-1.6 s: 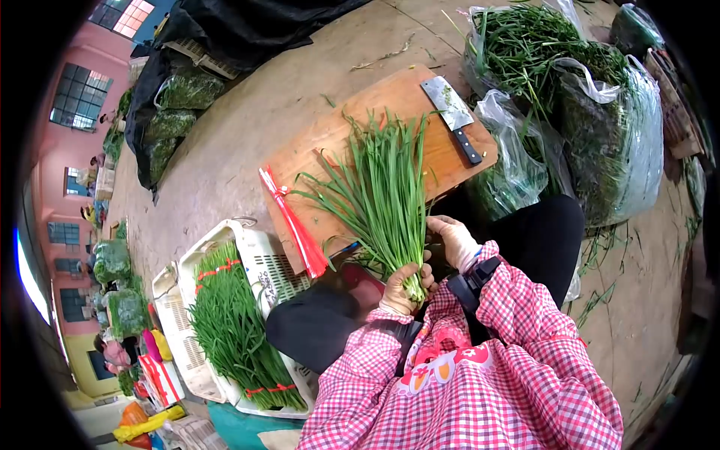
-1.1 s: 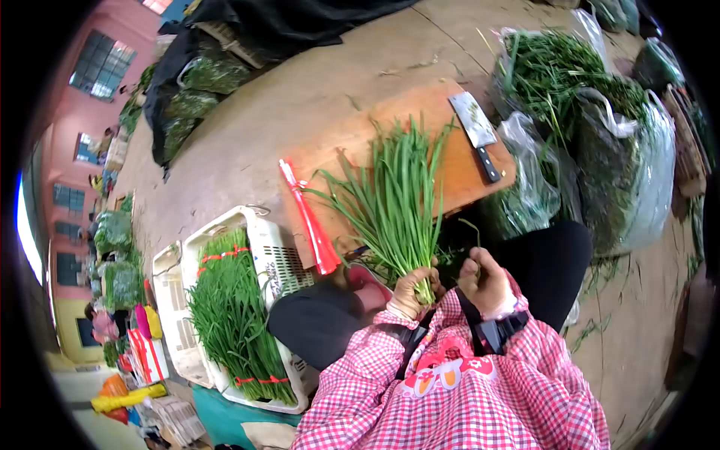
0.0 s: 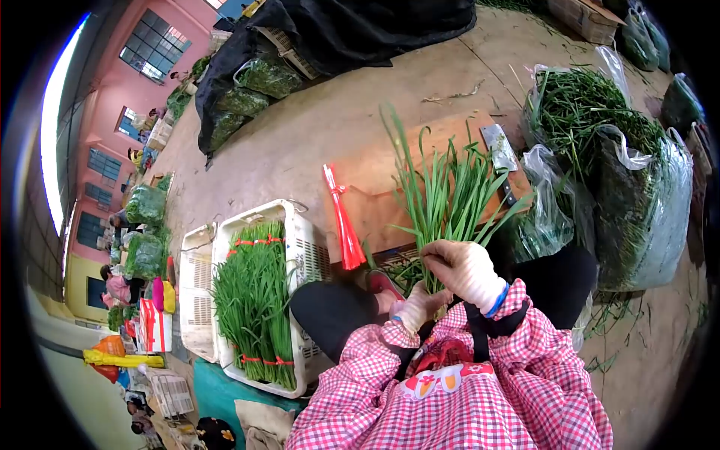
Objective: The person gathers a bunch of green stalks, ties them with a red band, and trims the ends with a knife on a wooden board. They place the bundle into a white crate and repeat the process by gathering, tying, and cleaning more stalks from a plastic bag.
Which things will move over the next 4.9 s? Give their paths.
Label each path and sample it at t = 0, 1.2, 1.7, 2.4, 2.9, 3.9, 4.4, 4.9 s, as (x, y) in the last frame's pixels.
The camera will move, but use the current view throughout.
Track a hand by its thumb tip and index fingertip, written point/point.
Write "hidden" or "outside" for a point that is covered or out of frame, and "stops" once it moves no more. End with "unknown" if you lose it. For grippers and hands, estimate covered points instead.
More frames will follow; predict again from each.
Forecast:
bunch of green stalks: (443, 214) (473, 226) (478, 226) (479, 227) (482, 227) (424, 220) (430, 206) (424, 237)
left hand: (447, 289)/(442, 278) (441, 295)/(431, 272) (443, 296)/(432, 276) (442, 293)/(434, 275) (447, 294)/(435, 278) (417, 285)/(421, 278) (361, 248)/(357, 220) (335, 239)/(339, 216)
right hand: (430, 262)/(428, 254) (464, 262)/(465, 261) (463, 263)/(463, 263) (464, 265)/(463, 259) (461, 275)/(463, 264) (603, 382)/(601, 381) (594, 378)/(603, 373) (629, 269)/(627, 258)

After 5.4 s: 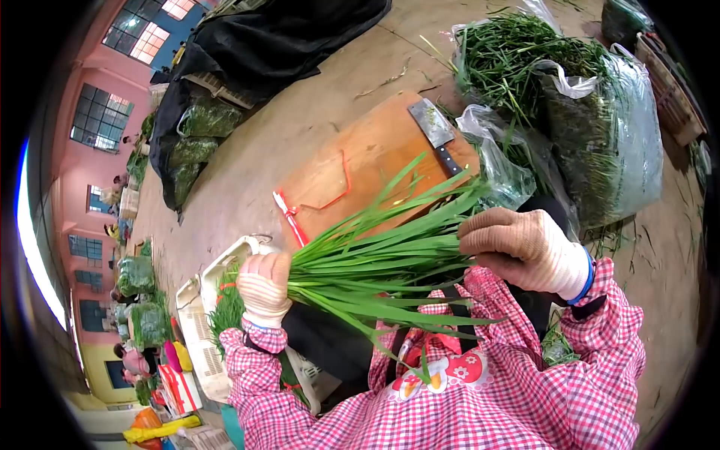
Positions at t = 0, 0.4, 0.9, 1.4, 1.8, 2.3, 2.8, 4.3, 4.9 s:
bunch of green stalks: (374, 261) (368, 271) (374, 278) (384, 285) (390, 289) (396, 301) (373, 250) (425, 176) (375, 77)
left hand: (288, 275)/(287, 252) (293, 273)/(297, 256) (304, 273)/(312, 258) (314, 278)/(332, 260) (327, 280)/(342, 267) (340, 288)/(351, 277) (293, 268)/(297, 243) (422, 268)/(425, 255) (369, 168)/(365, 135)
right hand: (486, 263)/(472, 246) (484, 248)/(480, 237) (485, 249)/(479, 238) (486, 210)/(477, 211) (464, 185)/(442, 185) (272, 164)/(259, 180) (657, 197)/(647, 185) (424, 165)/(401, 163) (336, 128)/(334, 100)

